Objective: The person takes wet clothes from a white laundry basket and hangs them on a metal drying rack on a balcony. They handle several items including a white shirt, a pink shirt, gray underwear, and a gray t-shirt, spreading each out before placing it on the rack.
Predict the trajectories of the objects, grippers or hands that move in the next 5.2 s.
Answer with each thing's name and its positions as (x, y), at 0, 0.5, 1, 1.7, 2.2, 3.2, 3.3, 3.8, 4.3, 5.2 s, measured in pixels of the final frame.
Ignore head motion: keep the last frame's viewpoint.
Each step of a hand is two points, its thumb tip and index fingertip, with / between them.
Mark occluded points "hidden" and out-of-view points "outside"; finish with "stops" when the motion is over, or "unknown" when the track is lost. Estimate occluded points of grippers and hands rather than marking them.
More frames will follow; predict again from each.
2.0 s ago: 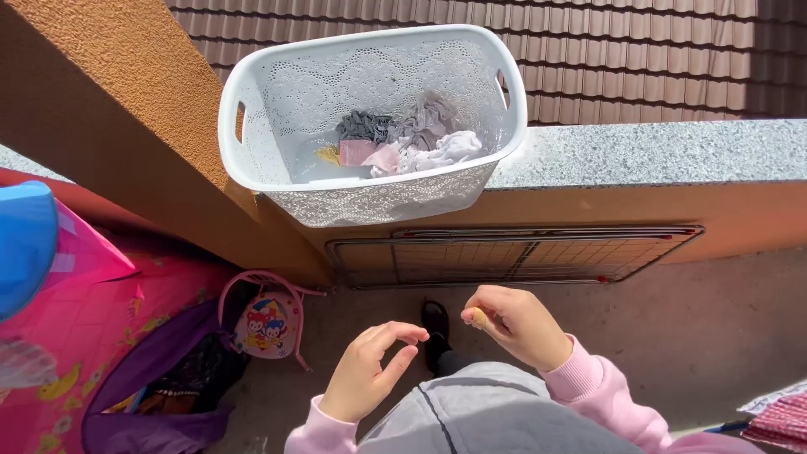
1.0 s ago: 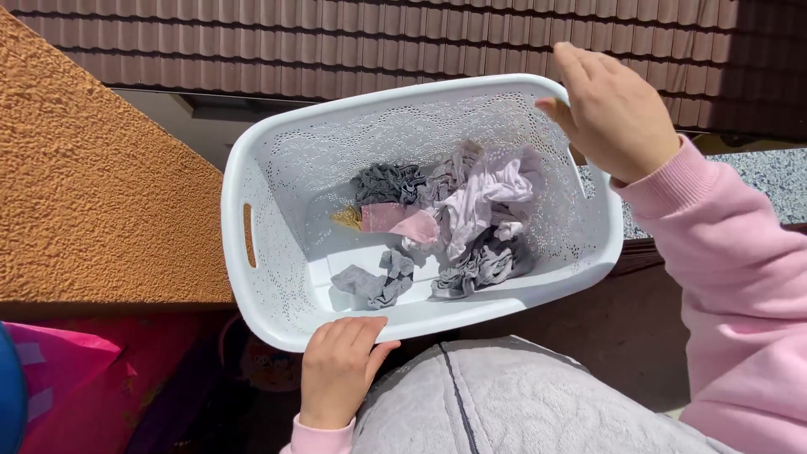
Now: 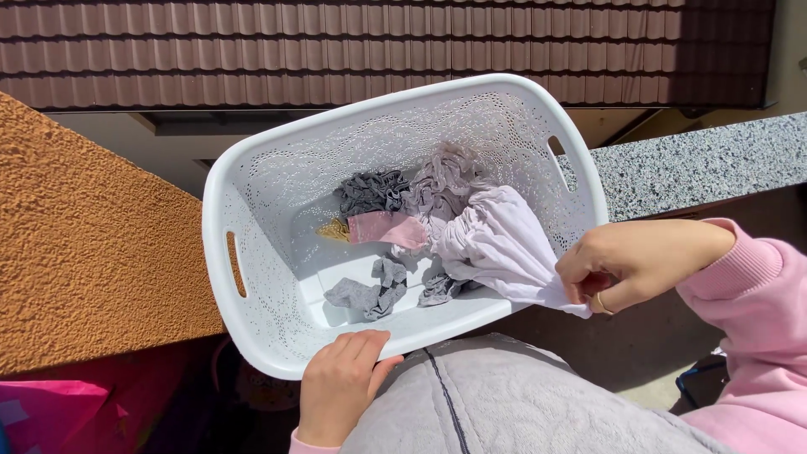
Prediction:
white laundry basket: (403, 224) (409, 219) (409, 219) (417, 209) (424, 212) (407, 225) (406, 225) (406, 221) (407, 226) (415, 228)
white sleeveless shirt: (439, 189) (439, 189) (439, 189) (404, 193) (387, 210) (368, 218) (368, 218) (368, 218) (368, 218) (404, 232)
pale lilac-white garment: (502, 246) (515, 247) (473, 251) (454, 240) (449, 236) (435, 245) (433, 245) (427, 246) (431, 250) (469, 240)
right hand: (590, 310)/(592, 311) (635, 298)/(643, 312) (525, 296)/(515, 293) (512, 272)/(511, 269) (494, 294)/(485, 289) (446, 177)/(452, 172) (438, 178)/(450, 173) (472, 168)/(469, 167) (482, 210)/(491, 216) (473, 190)/(461, 190)

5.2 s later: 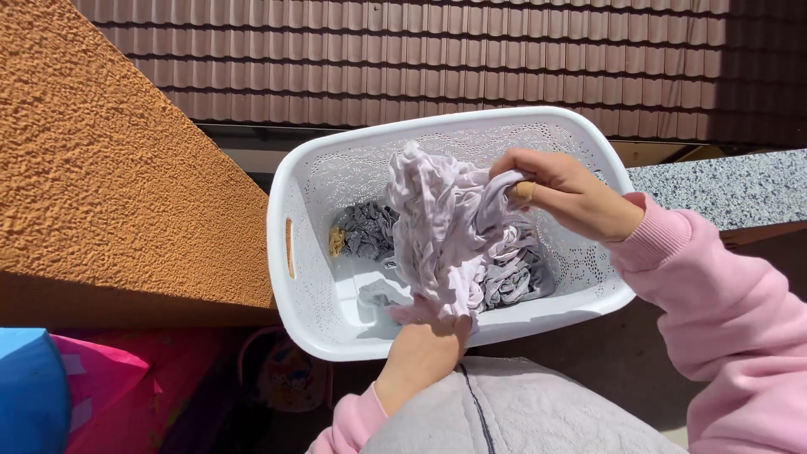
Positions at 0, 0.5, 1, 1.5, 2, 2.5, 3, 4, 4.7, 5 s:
white laundry basket: (448, 233) (457, 239) (449, 168) stops
white sleeveless shirt: (444, 224) (620, 369) outside outside outside outside outside outside outside outside
pale lilac-white garment: (498, 250) (466, 267) (494, 245) (494, 245) (494, 245) (494, 245) hidden hidden hidden hidden
small pink sock: (411, 311) (411, 311) (523, 345) (593, 429) hidden hidden hidden hidden hidden hidden
left hand: (446, 342)/(454, 332) (469, 344)/(458, 335) (500, 344)/(511, 338) outside (668, 443)/(666, 441) (647, 446)/(640, 429) outside outside outside outside

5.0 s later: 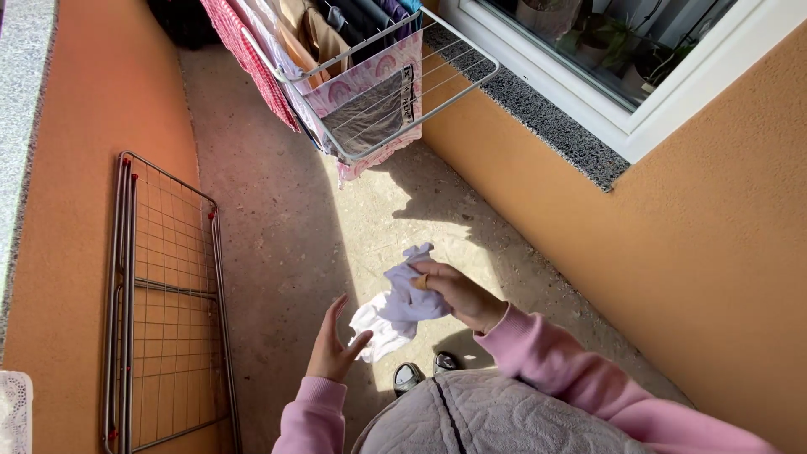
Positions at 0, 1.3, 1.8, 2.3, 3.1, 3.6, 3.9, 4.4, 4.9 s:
white sleeveless shirt: (401, 303) (409, 226) (430, 339) (414, 271) (386, 350) (419, 338) (421, 329) (406, 301) (420, 308)
left hand: (363, 337)/(342, 304) (267, 238)/(257, 218) (311, 373)/(316, 365) (272, 289)/(274, 293) (295, 339)/(316, 348) (411, 351)/(411, 359) (424, 331)/(415, 336) (414, 290)/(414, 295) (410, 288)/(413, 294)
right hand: (419, 278)/(402, 271) (561, 144)/(552, 138) (555, 287)/(542, 285) (554, 242)/(556, 237) (432, 380)/(434, 363) (437, 345)/(431, 346) (426, 340)/(418, 335) (418, 299)/(418, 292) (413, 296)/(413, 289)

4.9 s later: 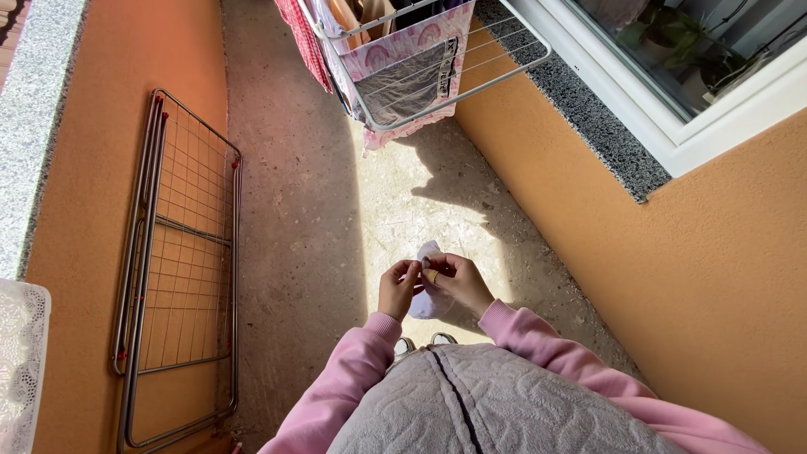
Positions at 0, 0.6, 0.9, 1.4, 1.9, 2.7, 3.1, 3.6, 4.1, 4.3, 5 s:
white sleeveless shirt: (429, 284) (428, 299) (430, 299) (417, 263) (420, 260) (420, 244) (412, 230) (407, 244) (408, 240) (409, 236) (399, 247)
left hand: (421, 263)/(423, 269) (424, 265)/(430, 277) (418, 278)/(414, 285) (302, 273)/(308, 271) (281, 270)/(273, 266) (276, 238)/(268, 233) (259, 217)/(261, 222) (269, 225)/(260, 217) (252, 225)/(251, 220) (264, 228)/(260, 225) (251, 245)/(262, 231)
right hand: (423, 271)/(424, 264) (427, 275)/(427, 274) (453, 264)/(451, 262) (558, 222)/(553, 222) (552, 217)/(561, 216) (572, 201)/(560, 194) (572, 202)/(576, 201) (550, 219)/(557, 214) (566, 210)/(562, 204) (565, 209)/(566, 196) (557, 219)/(545, 213)

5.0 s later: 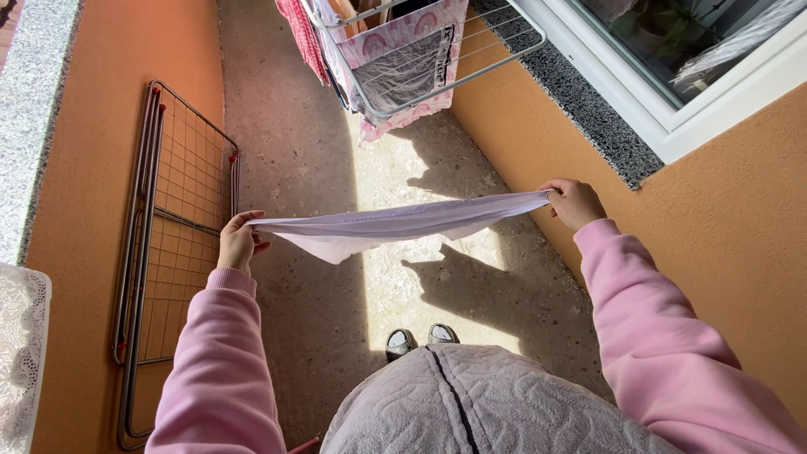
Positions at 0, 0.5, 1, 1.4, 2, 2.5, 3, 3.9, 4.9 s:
white sleeveless shirt: (397, 227) (413, 236) (443, 269) (475, 205) (507, 16) (462, 10) (455, 39) (467, 62) (474, 55)
left hand: (251, 227)/(262, 214) (269, 231)/(286, 222) (303, 328)/(318, 324) (309, 223)/(321, 211) (325, 58)/(336, 46) (400, 84)/(405, 65) (420, 109)/(415, 102) (376, 133)/(366, 119) (369, 113)/(370, 121)
right hand: (552, 197)/(541, 193) (556, 164)/(538, 159) (599, 257)/(583, 261) (623, 154)/(611, 148) outside outside (496, 38)/(498, 52) (543, 55)/(536, 39) (548, 22)/(544, 30)

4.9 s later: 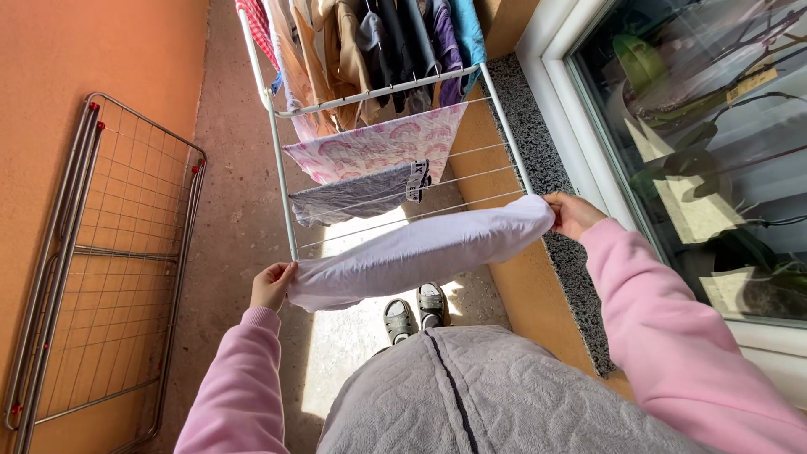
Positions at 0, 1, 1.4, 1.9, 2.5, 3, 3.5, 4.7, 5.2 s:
left hand: (293, 262)/(295, 269) (286, 271)/(289, 270) (237, 321)/(243, 315) outside outside outside outside outside outside
right hand: (544, 193)/(538, 196) (546, 189)/(549, 185) (328, 235)/(334, 241) outside outside outside outside outside outside

